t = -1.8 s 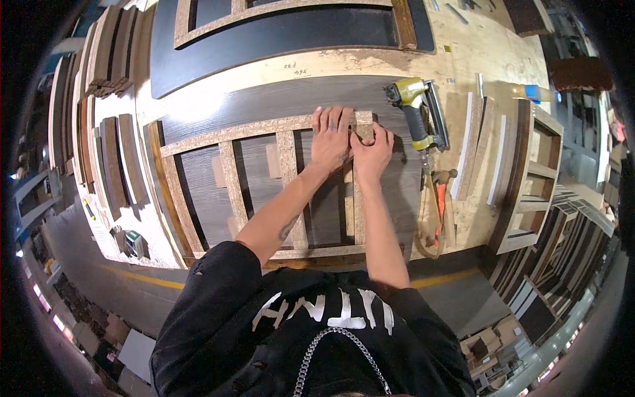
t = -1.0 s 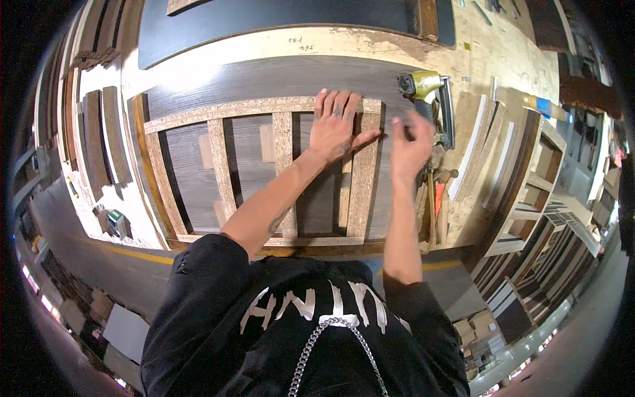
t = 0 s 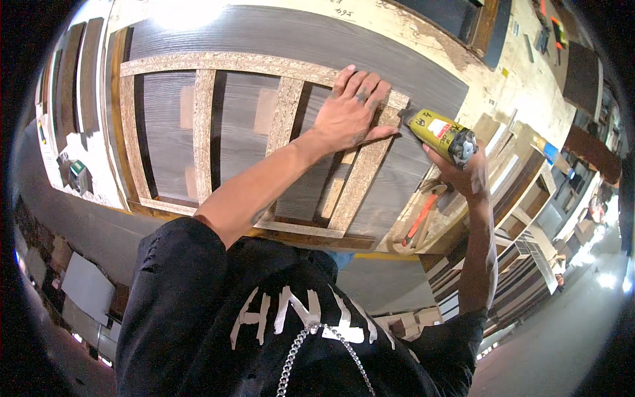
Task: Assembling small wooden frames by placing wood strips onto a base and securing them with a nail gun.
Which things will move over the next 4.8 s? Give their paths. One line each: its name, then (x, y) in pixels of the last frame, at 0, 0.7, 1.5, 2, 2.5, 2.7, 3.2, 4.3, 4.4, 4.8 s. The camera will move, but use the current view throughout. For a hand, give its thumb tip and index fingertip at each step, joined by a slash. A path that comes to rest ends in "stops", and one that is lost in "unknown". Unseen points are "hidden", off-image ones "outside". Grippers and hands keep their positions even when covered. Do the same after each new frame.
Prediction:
right hand: (428, 149)/(435, 137) (439, 156)/(428, 127) (440, 158)/(432, 129) (440, 164)/(432, 131) (433, 158)/(433, 127) (436, 158)/(434, 127) (440, 160)/(432, 128) (430, 163)/(427, 126) (430, 160)/(427, 126) (436, 161)/(429, 131)

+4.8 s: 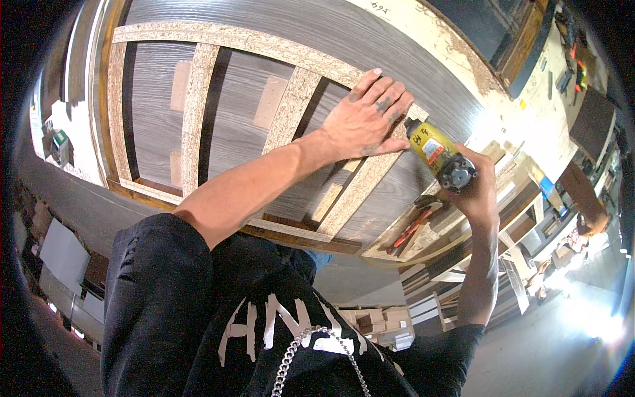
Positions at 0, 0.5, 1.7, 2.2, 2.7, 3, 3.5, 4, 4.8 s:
yellow pneumatic nail gun: (440, 156) (441, 151) (369, 260) (361, 287) (367, 363) (341, 364) (311, 357) (265, 356) (160, 357)
left hand: (406, 146)/(408, 95) (406, 146)/(406, 96) (355, 199)/(367, 160) (388, 251)/(398, 236) (343, 351)/(369, 344) (321, 351)/(342, 349) (292, 349)/(290, 341) (211, 344)/(206, 316) (59, 128)/(58, 127)
right hand: (443, 186)/(443, 154) (436, 177)/(442, 144) (361, 268)/(379, 257) (347, 288)/(349, 286) (368, 373)/(379, 362) (336, 374)/(340, 368) (322, 362)/(308, 355) (305, 364)/(292, 353) (190, 377)/(176, 380)

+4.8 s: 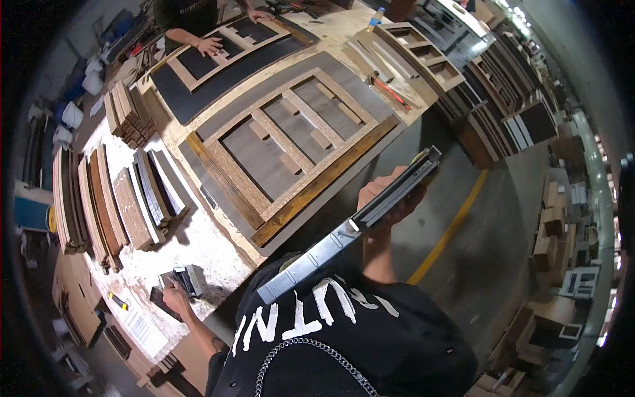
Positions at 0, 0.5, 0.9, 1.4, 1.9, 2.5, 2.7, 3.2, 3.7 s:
yellow pneumatic nail gun: (382, 203) (368, 207) (388, 183) (386, 181) (373, 200) (372, 191) (373, 190) (360, 205) (365, 224)
strip of metal nails: hidden (276, 169) hidden hidden hidden hidden hidden hidden (350, 223)
left hand: (175, 289)/(173, 294) (280, 193)/(270, 154) (401, 200)/(395, 170) (381, 185)/(359, 180) (347, 172)/(331, 172) (355, 213)/(371, 189) (354, 212)/(359, 194) (341, 196)/(348, 185) (301, 187)/(330, 179)
right hand: (422, 184)/(405, 176) (411, 188)/(392, 176) (413, 183)/(387, 159) (409, 182)/(377, 171) (415, 192)/(379, 170) (410, 187)/(367, 162) (403, 197)/(352, 179) (402, 208)/(365, 178) (420, 207)/(379, 192)

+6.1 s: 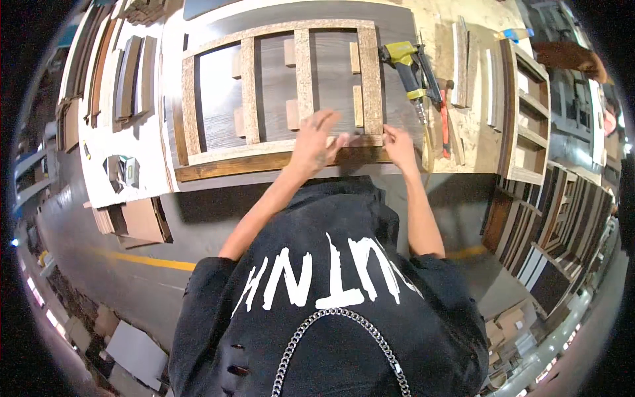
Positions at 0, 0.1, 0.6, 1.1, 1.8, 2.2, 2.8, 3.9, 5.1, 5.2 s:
left hand: (336, 128)/(330, 110) (356, 141)/(353, 120) (359, 140)/(365, 119) (360, 139)/(368, 117) unknown
right hand: (384, 133)/(383, 125) (382, 145)/(379, 134) (379, 145)/(376, 135) (379, 142)/(377, 134) (377, 144)/(377, 136) (380, 145)/(377, 138) (380, 145)/(377, 137) (381, 150)/(377, 136) (374, 154)/(370, 142) (372, 155)/(367, 142)

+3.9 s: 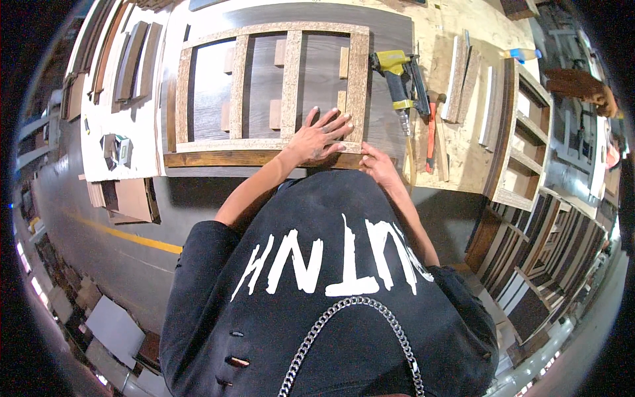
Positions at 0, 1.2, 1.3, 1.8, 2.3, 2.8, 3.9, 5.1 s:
right hand: (363, 158)/(361, 144) (355, 161)/(354, 148) (353, 161)/(351, 148) (359, 154)/(358, 153) (361, 154)/(355, 150) (368, 146)/(366, 147) (561, 367)/(556, 374) (353, 147)/(360, 147)

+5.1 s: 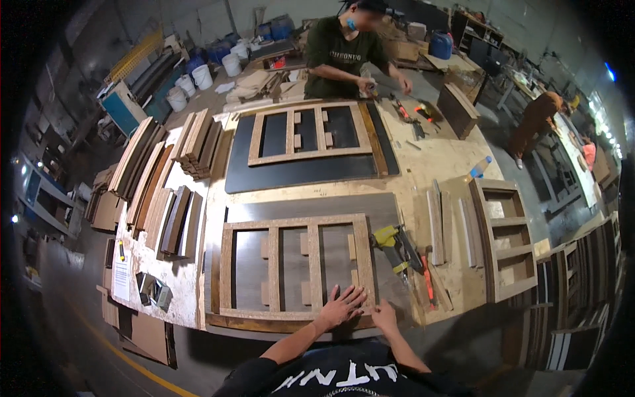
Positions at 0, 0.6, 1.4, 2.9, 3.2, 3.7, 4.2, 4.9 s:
yellow pneumatic nail gun: (394, 246) (394, 246) (394, 246) (394, 240) (387, 239) (396, 303) (389, 305) (386, 305)
right hand: (369, 309)/(374, 308) (366, 313)/(374, 301) (369, 316)/(367, 303) (394, 257)/(408, 237) (390, 256)/(401, 229) (405, 313)/(401, 296) (396, 312)/(395, 303) (396, 311)/(396, 302)

